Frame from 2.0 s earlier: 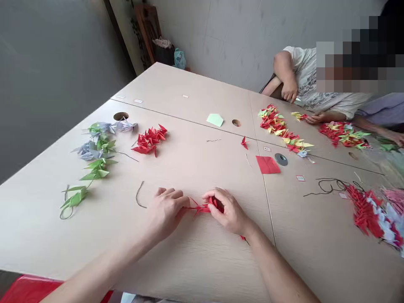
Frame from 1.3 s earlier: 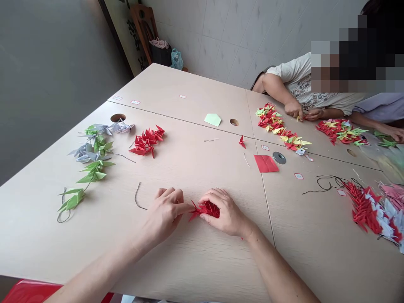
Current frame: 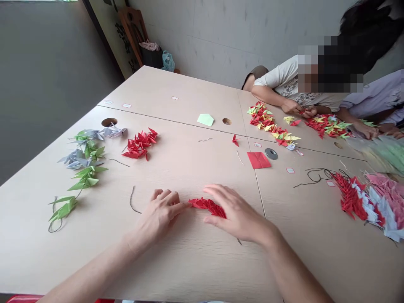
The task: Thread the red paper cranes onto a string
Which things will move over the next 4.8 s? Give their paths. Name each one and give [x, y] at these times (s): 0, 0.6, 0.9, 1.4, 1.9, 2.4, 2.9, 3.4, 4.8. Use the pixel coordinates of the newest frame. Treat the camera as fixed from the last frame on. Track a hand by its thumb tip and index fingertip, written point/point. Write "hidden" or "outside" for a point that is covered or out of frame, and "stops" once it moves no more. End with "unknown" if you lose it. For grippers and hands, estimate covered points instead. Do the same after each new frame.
tightly strung red paper cranes: [211, 207] [209, 209] [208, 207] [208, 206] [197, 203] [199, 204] [216, 207] [207, 208] [210, 188]
left hand: [178, 206]/[193, 203] [176, 196]/[194, 199] [176, 194]/[193, 200] [179, 200]/[186, 199] [177, 198]/[180, 195] [176, 197]/[178, 199] [197, 211]/[209, 193] [206, 246]/[215, 205] [207, 192]/[207, 184]
right hand: [206, 216]/[202, 191] [203, 245]/[200, 201] [203, 249]/[198, 201] [207, 247]/[203, 195] [183, 202]/[188, 200] [186, 206]/[190, 202] [217, 232]/[221, 194] [207, 263]/[210, 209] [211, 195]/[209, 184]

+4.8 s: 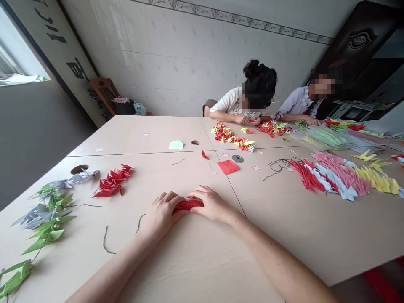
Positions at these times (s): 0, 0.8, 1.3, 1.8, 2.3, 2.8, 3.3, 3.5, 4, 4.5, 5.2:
tightly strung red paper cranes: [189, 204] [178, 205] [174, 208] [177, 208] [179, 208] [178, 208] [180, 208] stops
left hand: [186, 208]/[185, 201] [165, 210]/[171, 203] [163, 208]/[166, 214] [169, 211]/[169, 214] [164, 216]/[162, 208] [161, 212]/[159, 214] [162, 213]/[162, 214] [163, 211]/[165, 210] [164, 212]/[166, 211] [162, 221]/[172, 213] [161, 224]/[172, 214]
right hand: [191, 210]/[187, 200] [186, 210]/[182, 199] [183, 211]/[174, 209] [182, 211]/[175, 211] [175, 212]/[173, 211] [172, 212]/[171, 212] [173, 212]/[172, 208] [173, 212]/[172, 207] [174, 211]/[172, 209] stops

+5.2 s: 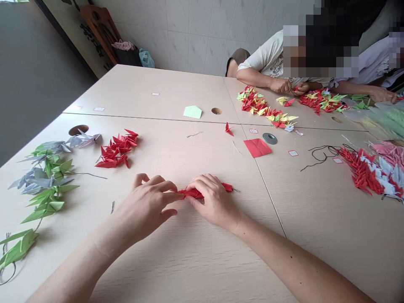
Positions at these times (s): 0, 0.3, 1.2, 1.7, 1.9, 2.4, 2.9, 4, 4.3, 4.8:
left hand: [174, 208]/[187, 198] [174, 207]/[184, 199] [166, 198]/[164, 197] [162, 198]/[160, 198] [161, 194]/[160, 200] [161, 189]/[164, 189] [162, 192]/[157, 202] [163, 190]/[154, 200] [161, 184]/[142, 192] [149, 189]/[143, 191]
right hand: [187, 195]/[187, 196] [208, 186]/[206, 168] [193, 244]/[187, 195] [193, 233]/[188, 195] [193, 234]/[188, 195] [189, 231]/[186, 193] [174, 243]/[171, 194] [200, 245]/[188, 189] [190, 249]/[176, 193] [189, 251]/[176, 192]

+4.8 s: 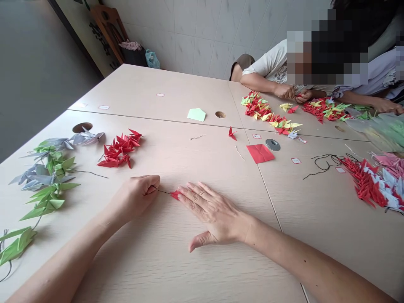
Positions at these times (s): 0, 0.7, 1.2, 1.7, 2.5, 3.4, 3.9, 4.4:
tightly strung red paper cranes: [198, 199] [190, 201] [203, 198] [203, 193] [205, 190] [198, 200] [204, 199] [203, 204]
left hand: [151, 190]/[145, 192] [156, 188]/[142, 188] [160, 181]/[139, 187] [145, 162]/[128, 178] [148, 166]/[137, 180] [150, 175]/[142, 179] [195, 209]/[195, 196] [201, 211]/[202, 200]
right hand: [189, 257]/[178, 195] [168, 250]/[164, 194] [215, 169]/[210, 156] [202, 198]/[199, 192] [229, 194]/[219, 193] [200, 215]/[205, 181] [217, 210]/[212, 195] [217, 209]/[207, 203]

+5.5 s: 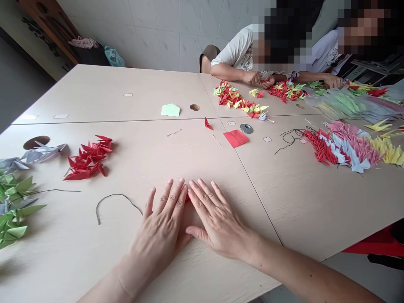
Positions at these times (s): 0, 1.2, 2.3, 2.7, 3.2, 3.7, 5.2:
tightly strung red paper cranes: [187, 197] [195, 195] [186, 213] [183, 212] [183, 209] [203, 209] outside
left hand: [191, 224]/[191, 188] [195, 224]/[186, 181] [168, 226]/[172, 206] [168, 218]/[170, 211] [170, 211]/[172, 198] [176, 208]/[180, 190] [176, 209]/[177, 187]
right hand: [186, 232]/[187, 191] [209, 218]/[204, 180] [208, 238]/[196, 209] [180, 227]/[178, 198] [180, 215]/[182, 206] [205, 220]/[201, 205] outside

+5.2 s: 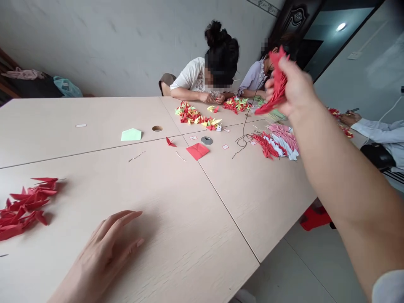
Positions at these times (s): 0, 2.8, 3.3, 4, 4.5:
tightly strung red paper cranes: [278, 82] hidden hidden [256, 145] [256, 145]
left hand: [139, 240]/[139, 215] outside outside unknown

